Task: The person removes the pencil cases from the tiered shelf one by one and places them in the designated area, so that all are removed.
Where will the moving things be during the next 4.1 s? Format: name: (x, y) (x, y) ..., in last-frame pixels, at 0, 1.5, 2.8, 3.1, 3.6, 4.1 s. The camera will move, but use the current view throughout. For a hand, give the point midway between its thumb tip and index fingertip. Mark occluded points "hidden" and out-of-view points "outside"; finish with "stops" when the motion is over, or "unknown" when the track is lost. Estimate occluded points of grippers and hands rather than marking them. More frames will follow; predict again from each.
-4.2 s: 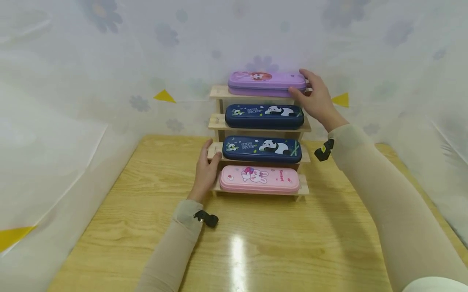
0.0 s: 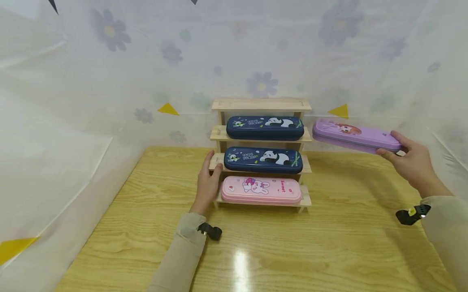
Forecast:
purple cartoon girl pencil case: (356, 136) (342, 152) (340, 157) (340, 158) (338, 158) (335, 160)
right hand: (388, 139) (368, 149) (366, 154) stops

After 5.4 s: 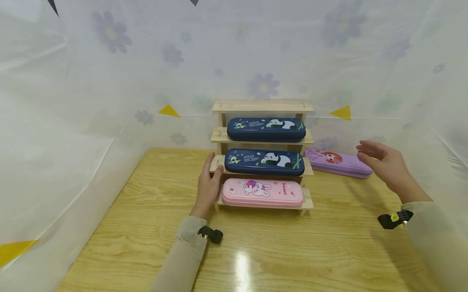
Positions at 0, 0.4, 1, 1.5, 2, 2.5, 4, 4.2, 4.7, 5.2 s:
right hand: (361, 149) (353, 145) (343, 143) (336, 140) (328, 137) (321, 133) (303, 130) (301, 129) (297, 129) (293, 127)

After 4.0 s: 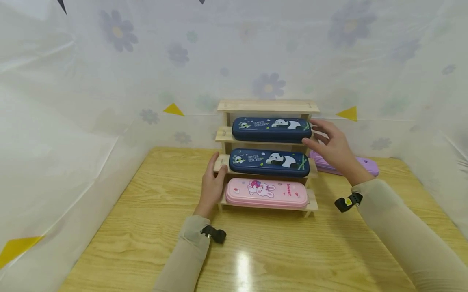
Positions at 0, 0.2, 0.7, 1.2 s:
right hand: (309, 130) (307, 130) (302, 130) (299, 127)

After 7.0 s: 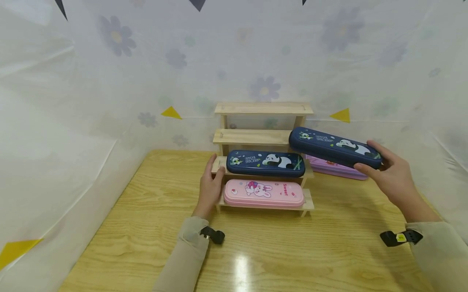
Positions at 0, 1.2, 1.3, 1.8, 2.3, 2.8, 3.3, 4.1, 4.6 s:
navy panda pencil case: (335, 148) (360, 154) (361, 154) (363, 158) (362, 166) (357, 173) (352, 179) (347, 182) (346, 182)
right hand: (366, 153) (391, 160) (392, 161) (395, 163) (393, 168) (387, 172) (381, 174) (374, 178) (372, 179)

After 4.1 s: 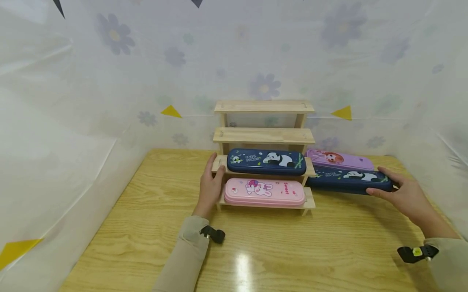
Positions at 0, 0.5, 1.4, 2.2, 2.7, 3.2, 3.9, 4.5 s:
right hand: (376, 176) (374, 177) (373, 179) (373, 179) (372, 180) (372, 178) (372, 170) (364, 166)

